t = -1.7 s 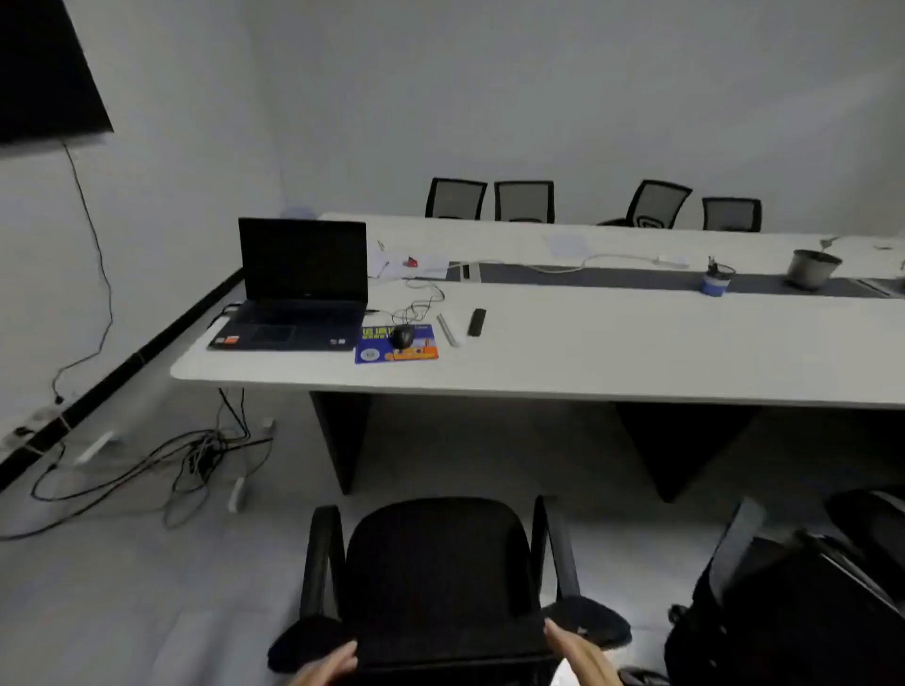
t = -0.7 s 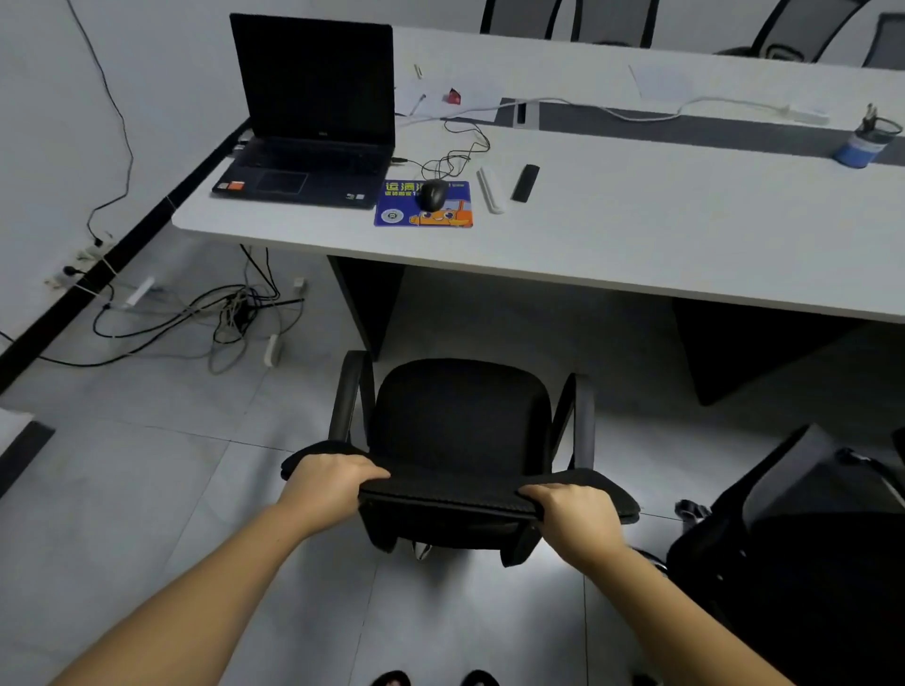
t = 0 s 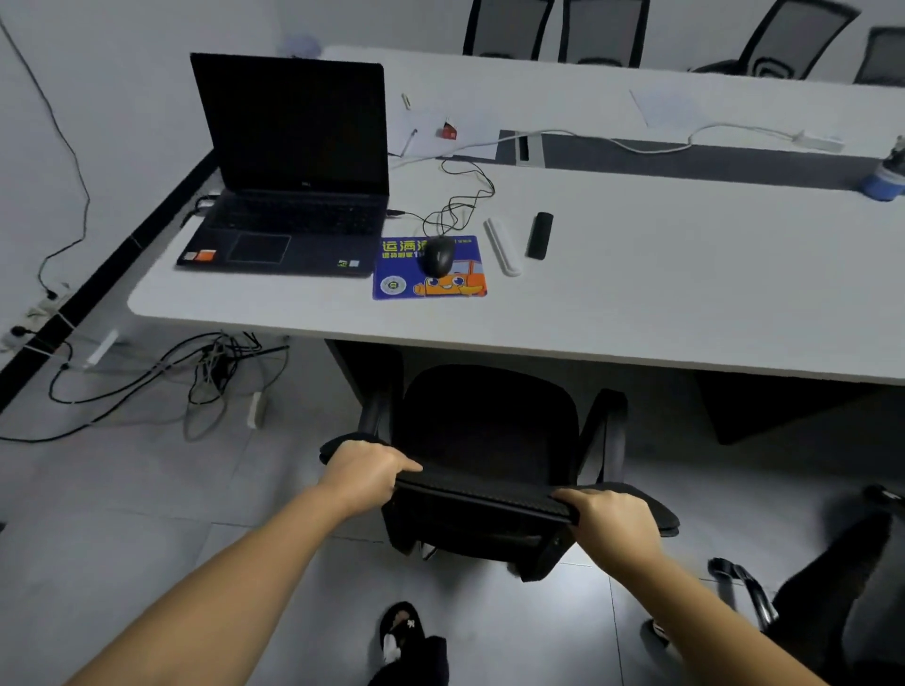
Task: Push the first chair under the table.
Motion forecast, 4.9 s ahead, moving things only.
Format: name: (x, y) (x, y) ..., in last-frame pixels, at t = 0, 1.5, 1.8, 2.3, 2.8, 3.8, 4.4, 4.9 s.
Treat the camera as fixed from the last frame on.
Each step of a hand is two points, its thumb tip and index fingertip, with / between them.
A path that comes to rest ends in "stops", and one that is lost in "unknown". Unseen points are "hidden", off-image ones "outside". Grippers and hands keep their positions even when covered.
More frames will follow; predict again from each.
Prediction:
black mesh office chair: (484, 474) (455, 400) (518, 416) stops
black mesh office chair: (841, 601) (841, 601) (841, 601) (841, 601) (841, 601) (841, 601) (841, 601) outside
left hand: (391, 469)/(426, 468) (381, 363)/(401, 352) (385, 332)/(399, 313) (315, 483)/(332, 433) (428, 569)/(469, 534) outside outside outside
right hand: (575, 527)/(556, 506) (515, 372)/(507, 348) (528, 362)/(531, 320) (508, 510)/(516, 455) outside unknown

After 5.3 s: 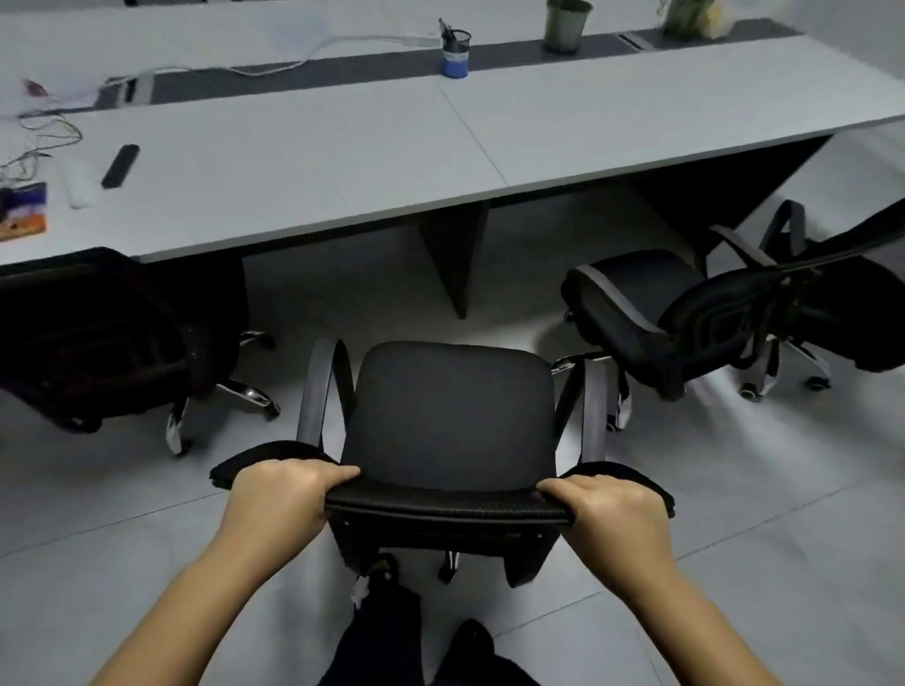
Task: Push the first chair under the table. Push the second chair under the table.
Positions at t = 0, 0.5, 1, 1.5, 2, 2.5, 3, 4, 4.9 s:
black mesh office chair: (450, 460) (433, 386) (412, 333) (403, 308) (392, 312) (379, 311) (357, 298) (352, 317) (352, 317)
left hand: (316, 532)/(353, 496) (320, 416)/(345, 389) (326, 349)/(340, 323) (335, 257)/(349, 242) (312, 293)/(327, 267) (300, 193)/(315, 190) (266, 184)/(277, 185) (365, 178)/(359, 151) (557, 240)/(575, 222)
right hand: (572, 516)/(550, 505) (521, 368)/(513, 369) (494, 271)/(486, 267) (478, 234)/(473, 224) (464, 221)/(458, 222) (421, 182)/(422, 185) (391, 168)/(396, 174) (497, 196)/(501, 171) (639, 309)/(668, 283)

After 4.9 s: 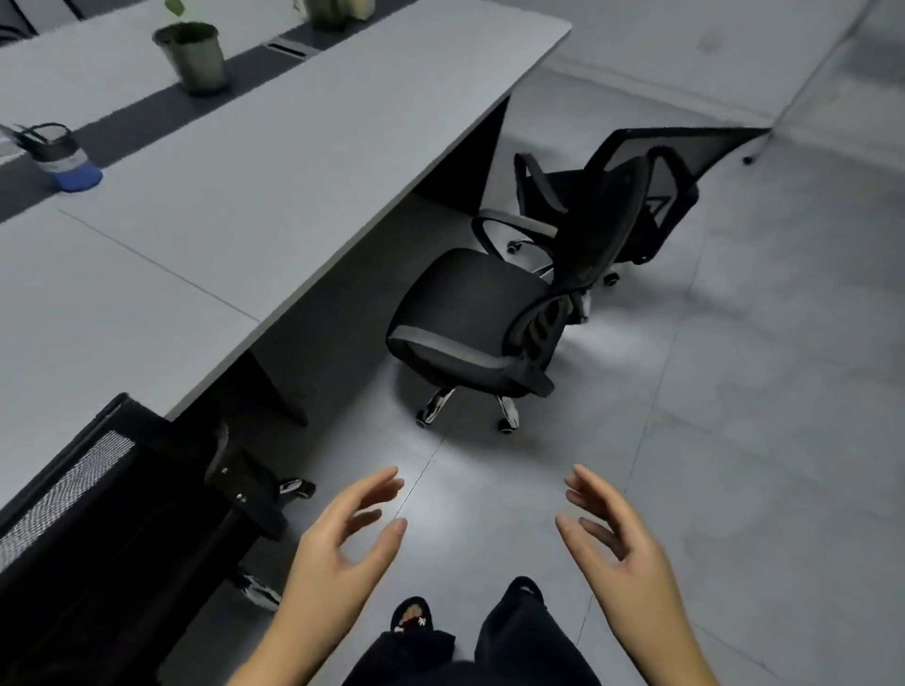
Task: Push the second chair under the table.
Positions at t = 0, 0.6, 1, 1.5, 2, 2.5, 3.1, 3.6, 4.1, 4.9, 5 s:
black mesh office chair: (502, 304) (502, 304) (502, 304) (502, 304) (501, 314) (478, 310) (423, 304) (395, 319) (395, 326) (360, 314) (360, 314)
left hand: (406, 530)/(410, 474) (685, 390)/(704, 347) (692, 300)/(706, 259) (653, 210)/(657, 170) (625, 258)/(603, 252) (552, 251)/(546, 244) (430, 239)/(431, 230) (378, 243)/(382, 243) (378, 243)/(380, 241) (539, 151)/(512, 129) (560, 149)/(537, 127)
right hand: (555, 523)/(565, 470) (825, 409)/(842, 368) (803, 296)/(816, 260) (717, 168)/(716, 139) (646, 205)/(625, 198) (593, 191)/(578, 196) (497, 183)/(481, 188) (437, 179)/(426, 189) (436, 185)/(420, 188) (585, 142)/(574, 111) (608, 147)/(600, 117)

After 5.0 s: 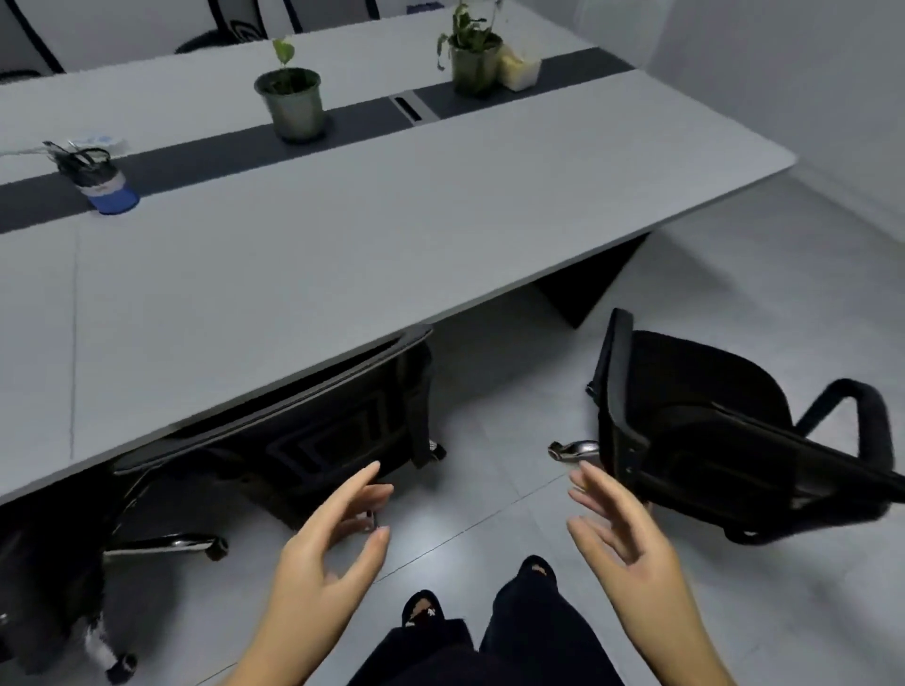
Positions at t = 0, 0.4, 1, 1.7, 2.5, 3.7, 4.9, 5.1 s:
black mesh office chair: (721, 431) (721, 431) (721, 431) (748, 449) (751, 412) (623, 313) (640, 250) (653, 249)
left hand: (388, 545)/(390, 467) (723, 575)/(719, 502) outside (788, 459)/(803, 448) (868, 459)/(850, 433) (627, 302)/(627, 293) (619, 252)/(608, 233) (671, 203)/(669, 179)
right hand: (563, 527)/(573, 469) outside outside outside outside (718, 274)/(692, 273) (692, 221)/(671, 199) (760, 190)/(748, 158)

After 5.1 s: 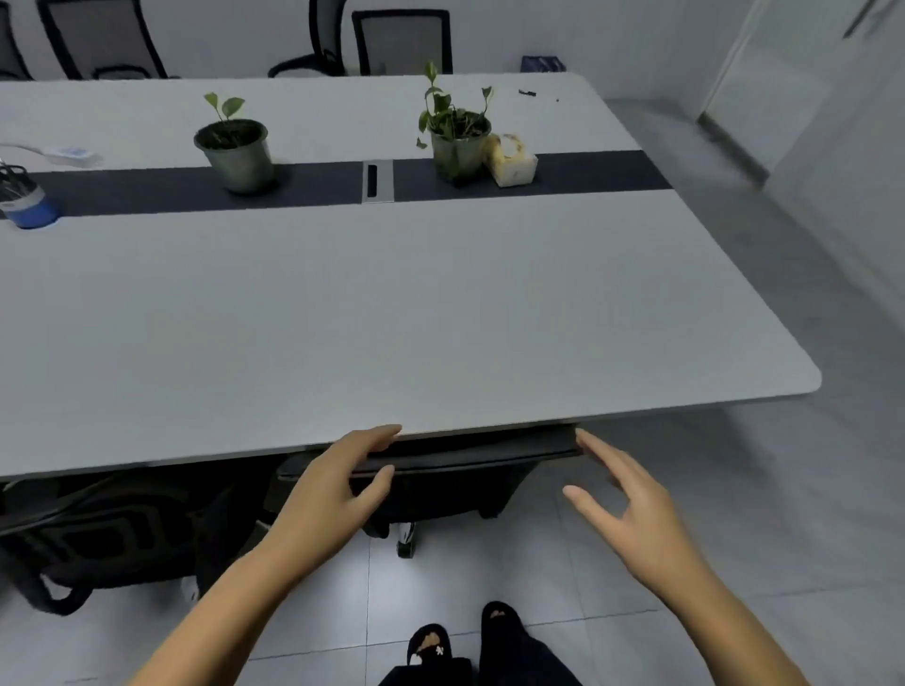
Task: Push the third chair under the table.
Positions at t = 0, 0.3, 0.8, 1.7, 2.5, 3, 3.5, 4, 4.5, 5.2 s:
left hand: (393, 468)/(406, 429) (449, 554)/(471, 494) (709, 632)/(736, 574) outside outside outside outside (832, 33)/(829, 20) (705, 1)/outside outside
right hand: (566, 488)/(572, 428) (679, 628)/(716, 569) outside outside outside outside outside (863, 24)/(860, 15) outside outside

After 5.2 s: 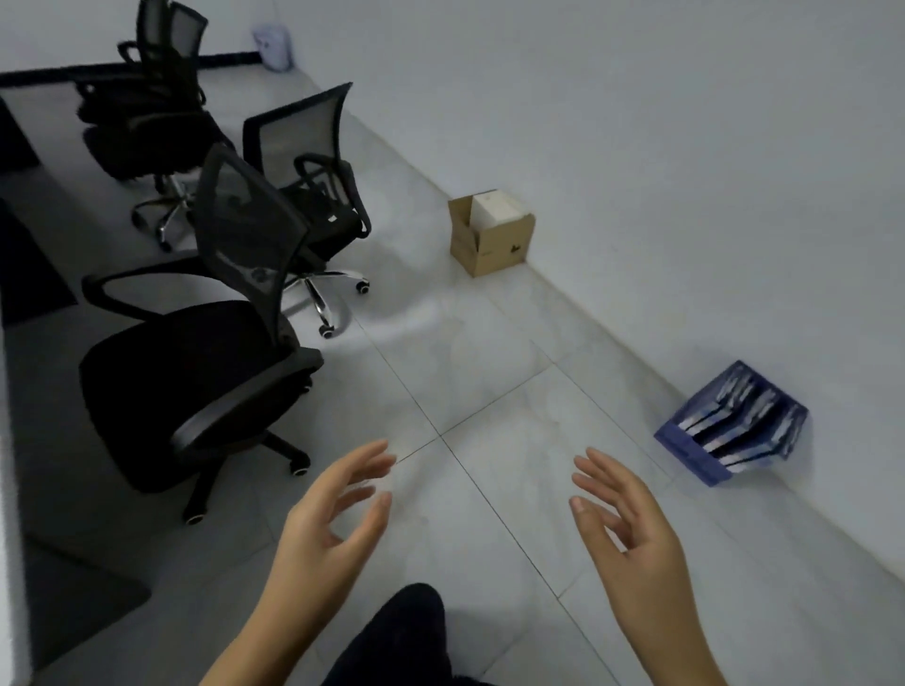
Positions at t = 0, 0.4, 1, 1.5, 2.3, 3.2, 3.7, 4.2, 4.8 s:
black mesh office chair: (212, 347) (212, 347) (212, 347) (212, 347) (228, 291) (170, 294) (107, 318) (83, 350) (78, 352)
left hand: (387, 506)/(394, 446) (377, 244)/(375, 224) (327, 150)/(321, 107) (262, 136)/(244, 96) (301, 216)/(276, 215) (206, 244)/(195, 244) (110, 254)/(110, 260) (46, 277)/(42, 283) (55, 279)/(52, 282)
right hand: (572, 504)/(581, 455) (487, 245)/(490, 224) (397, 111)/(388, 100) (287, 95)/(269, 73) (239, 179)/(228, 192) (224, 195)/(206, 203) (103, 205)/(91, 219) (29, 222)/(24, 242) (37, 228)/(18, 244)

